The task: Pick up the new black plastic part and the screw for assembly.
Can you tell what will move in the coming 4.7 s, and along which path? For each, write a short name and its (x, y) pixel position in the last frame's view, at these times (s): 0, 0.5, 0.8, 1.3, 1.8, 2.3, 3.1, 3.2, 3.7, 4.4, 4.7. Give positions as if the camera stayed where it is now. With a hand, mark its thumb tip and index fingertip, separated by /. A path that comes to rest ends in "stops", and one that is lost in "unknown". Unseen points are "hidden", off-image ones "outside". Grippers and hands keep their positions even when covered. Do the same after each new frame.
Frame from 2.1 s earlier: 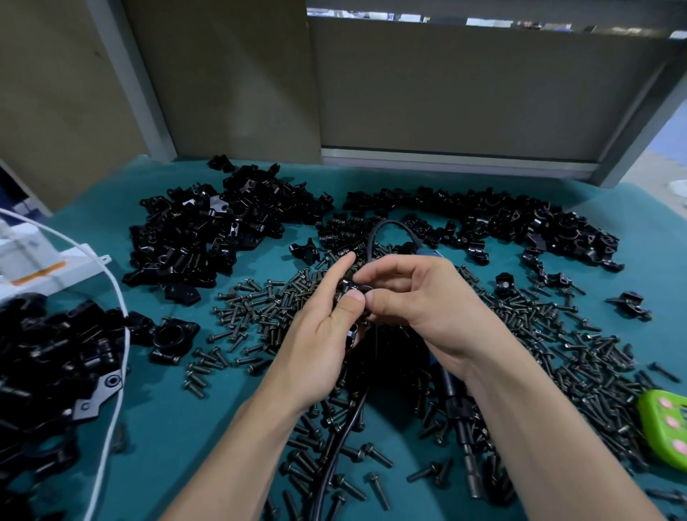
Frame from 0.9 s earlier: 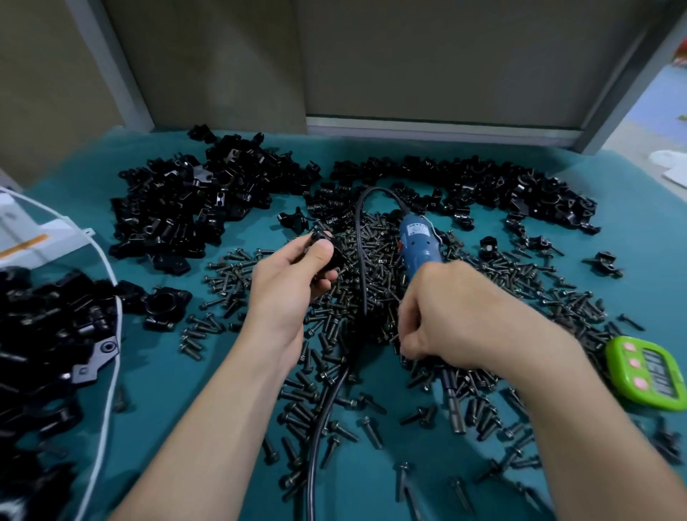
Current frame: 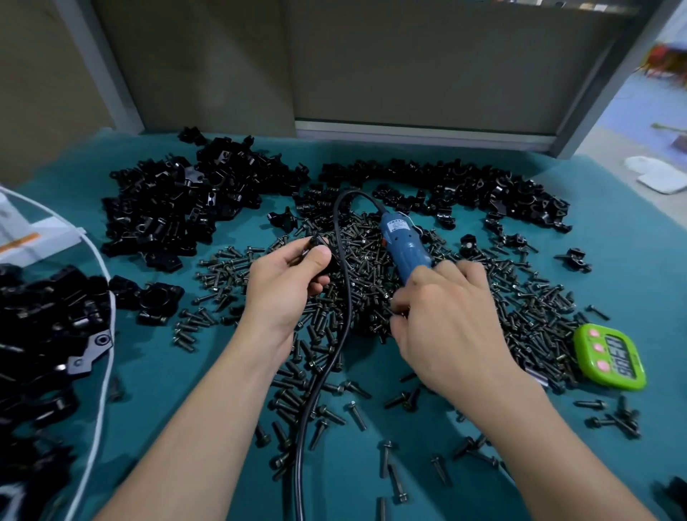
black plastic ring clamp: (320, 258) (326, 263) (343, 271) (352, 275) (352, 270) (354, 269) (353, 279) (355, 282) (356, 280) (352, 277) (342, 273)
dark metal flange screw: (393, 313) (381, 256) (377, 262) (372, 273) (366, 268) (369, 268) (372, 281) (373, 284) (373, 283) (370, 279) (361, 275)
left hand: (321, 249)/(323, 240) (339, 260)/(343, 245) (361, 279)/(368, 248) (369, 286)/(374, 254) (378, 279)/(379, 245) (375, 279)/(377, 248) (373, 291)/(376, 261) (378, 294)/(381, 265) (380, 291)/(383, 262) (381, 289)/(384, 263) (364, 284)/(368, 257)
right hand: (403, 321)/(406, 332) (396, 243)/(391, 276) (381, 270)/(382, 254) (372, 273)/(372, 257) (363, 270)/(368, 265) (368, 267)/(371, 260) (377, 273)/(384, 297) (378, 274)/(394, 305) (378, 271)/(392, 300) (376, 276)/(394, 307) (404, 246)/(409, 249)

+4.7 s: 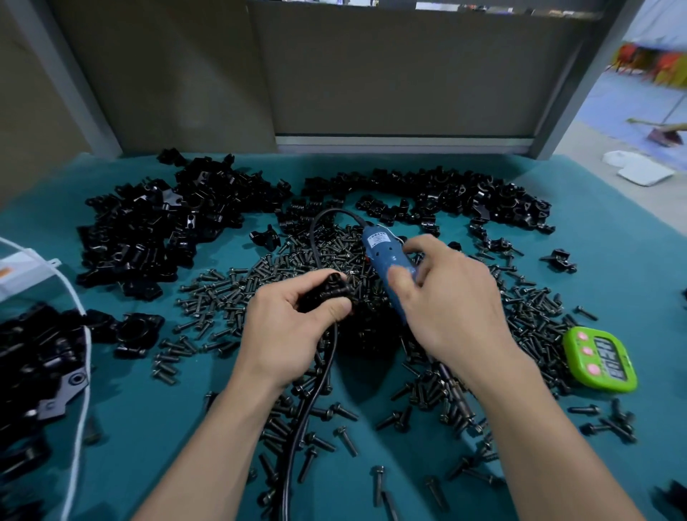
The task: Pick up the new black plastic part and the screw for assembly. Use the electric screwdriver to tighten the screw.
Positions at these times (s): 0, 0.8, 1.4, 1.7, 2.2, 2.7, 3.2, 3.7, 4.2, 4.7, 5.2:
black plastic ring clamp: (325, 292) (280, 277) (300, 287) (303, 284) (299, 289) (298, 288) (298, 287) (288, 283) (301, 295) (312, 288) (304, 286)
blue corded electric screwdriver: (403, 288) (437, 215) (448, 212) (441, 212) (434, 216) (435, 216) (432, 216) (430, 218) (435, 205) (448, 201) (443, 207)
dark metal flange screw: (345, 292) (330, 284) (321, 279) (320, 281) (314, 284) (312, 285) (310, 285) (305, 289) (300, 282) (312, 273) (317, 275)
left hand: (349, 301)/(350, 274) (300, 275)/(295, 254) (316, 291)/(310, 264) (320, 290)/(323, 264) (315, 295)/(315, 271) (315, 293)/(317, 269) (315, 293)/(314, 262) (277, 268)/(304, 283) (279, 274)/(289, 291) (333, 285)/(333, 276) (330, 285)/(314, 297)
right hand: (385, 261)/(392, 263) (413, 227)/(413, 204) (422, 191)/(435, 195) (416, 190)/(429, 191) (408, 197)/(427, 200) (406, 198)/(425, 201) (403, 199)/(423, 202) (409, 195)/(424, 196) (406, 187)/(416, 170) (424, 183)/(432, 167) (433, 187)/(431, 169)

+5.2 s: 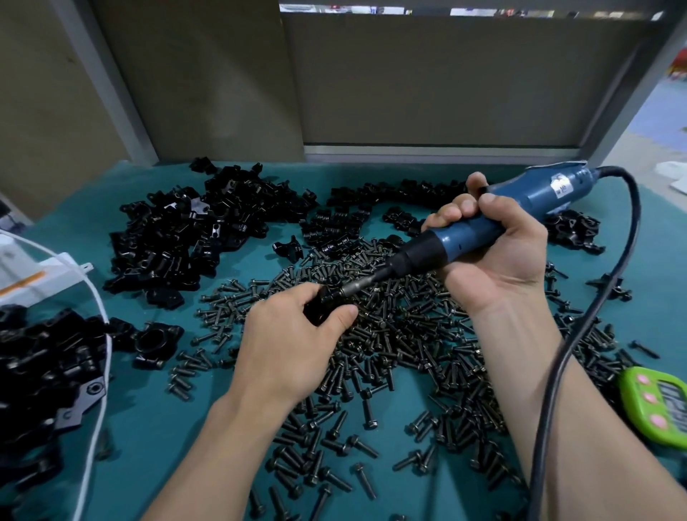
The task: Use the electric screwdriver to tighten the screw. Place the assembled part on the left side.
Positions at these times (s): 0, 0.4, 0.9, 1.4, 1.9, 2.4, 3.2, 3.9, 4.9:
black plastic ring clamp: (325, 304) (322, 304) (245, 270) (259, 267) (248, 276) (271, 276) (332, 305) (343, 318) (338, 327)
blue corded electric screwdriver: (481, 227) (496, 226) (406, 242) (368, 305) (356, 276) stops
dark metal flange screw: hidden hidden hidden hidden hidden (376, 320) (372, 302) (367, 308) (359, 319)
left hand: (352, 304)/(335, 316) (342, 309)/(330, 298) (273, 262)/(268, 266) (280, 263)/(285, 268) (272, 272)/(276, 279) (295, 275)/(295, 279) (371, 316)/(357, 306) (375, 323)/(368, 306) (358, 341)/(350, 334)
right hand: (470, 204)/(468, 184) (491, 196)/(485, 178) (391, 223)/(401, 225) (344, 269)/(390, 246) (378, 377)/(370, 374) (388, 333)/(383, 337) (381, 303)/(381, 295) (369, 304)/(370, 309) (363, 323)/(368, 338)

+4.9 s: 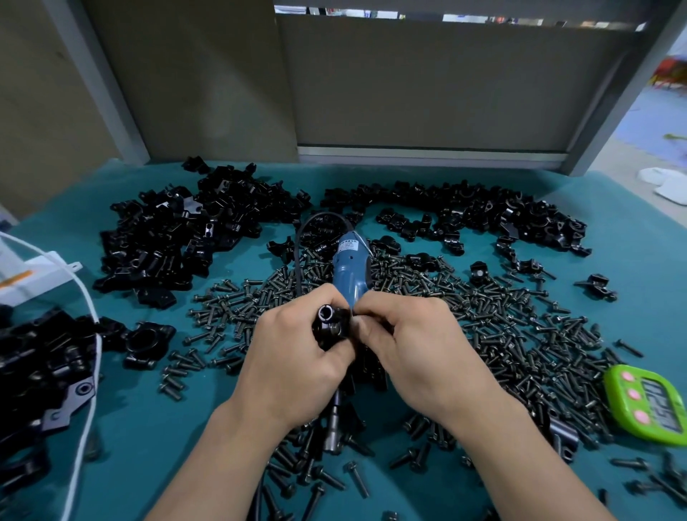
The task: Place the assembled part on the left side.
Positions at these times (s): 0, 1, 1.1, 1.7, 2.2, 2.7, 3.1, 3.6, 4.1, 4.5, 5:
black plastic ring clamp: (332, 325) (339, 323) (337, 325) (334, 328) (338, 328) (340, 324) (333, 325) (336, 325) (297, 296) (234, 286) (244, 283)
blue corded electric screwdriver: (350, 284) (350, 284) (350, 284) (350, 284) (350, 284) (350, 284) (350, 284) (350, 284) (350, 284) (344, 314) (423, 242)
dark metal flange screw: (353, 318) (365, 306) (363, 311) (353, 318) (354, 315) (356, 311) (349, 312) hidden hidden hidden hidden
left hand: (352, 340)/(344, 332) (383, 343)/(359, 312) (377, 338)/(356, 314) (370, 340)/(352, 312) (363, 337)/(365, 324) (363, 333)/(351, 331) (362, 327)/(347, 325) (364, 331)/(349, 323) (326, 295)/(318, 296) (247, 262)/(260, 277) (265, 265)/(253, 262)
right hand: (356, 322)/(361, 337) (369, 307)/(359, 320) (368, 311)/(360, 325) (358, 302)/(363, 356) (353, 297)/(370, 340) (358, 307)/(359, 325) (355, 303)/(369, 342) (355, 312)/(374, 342) (369, 284)/(375, 318) (317, 309)/(361, 291) (409, 247)/(396, 220)

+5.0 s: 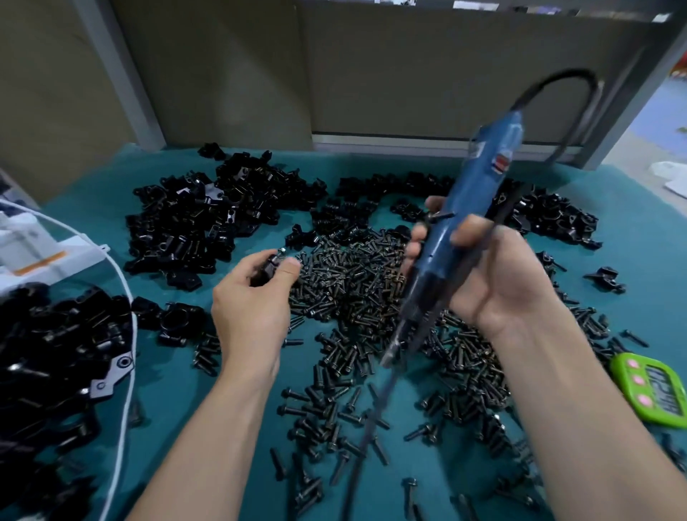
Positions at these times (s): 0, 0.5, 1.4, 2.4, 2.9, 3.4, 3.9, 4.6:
black plastic ring clamp: (269, 269) (329, 291) (354, 311) (346, 311) stops
blue corded electric screwdriver: (455, 232) (473, 232) (484, 232) (488, 232) (481, 229) (484, 227) (478, 232) (486, 222)
dark metal flange screw: hidden (348, 308) (353, 293) (356, 295) (346, 294) stops
left hand: (290, 252)/(278, 248) (338, 306)/(329, 278) (335, 328)/(345, 316) (325, 332)/(341, 323) (319, 337)/(337, 329) (319, 337)/(333, 326) (320, 336)/(333, 324) (327, 336)/(340, 328)
right hand: (432, 237)/(418, 211) (435, 209)/(451, 212) (455, 208)/(468, 207) (462, 208)/(475, 209) (450, 209)/(468, 213) (454, 210)/(467, 211) (448, 213)/(464, 215) (451, 207)/(468, 207)

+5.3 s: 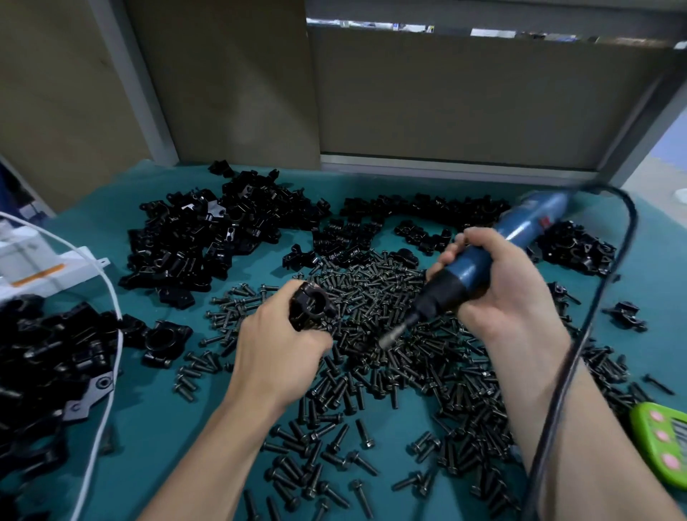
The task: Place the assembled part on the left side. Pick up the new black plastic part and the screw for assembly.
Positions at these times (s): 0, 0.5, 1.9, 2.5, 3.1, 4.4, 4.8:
black plastic ring clamp: (310, 306) (292, 292) (321, 281) (11, 308) outside hidden hidden
blue corded electric screwdriver: (480, 261) (431, 290) (378, 287) stops
left hand: (320, 345)/(326, 310) (306, 277)/(315, 269) (325, 297)/(311, 279) (15, 300)/(3, 265) outside (247, 300)/(258, 278) (246, 296)/(264, 282)
right hand: (455, 236)/(459, 232) (393, 291)/(425, 288) (335, 294)/(328, 268) (83, 331)/(32, 290) outside (263, 246)/(241, 231) (284, 263)/(266, 229)

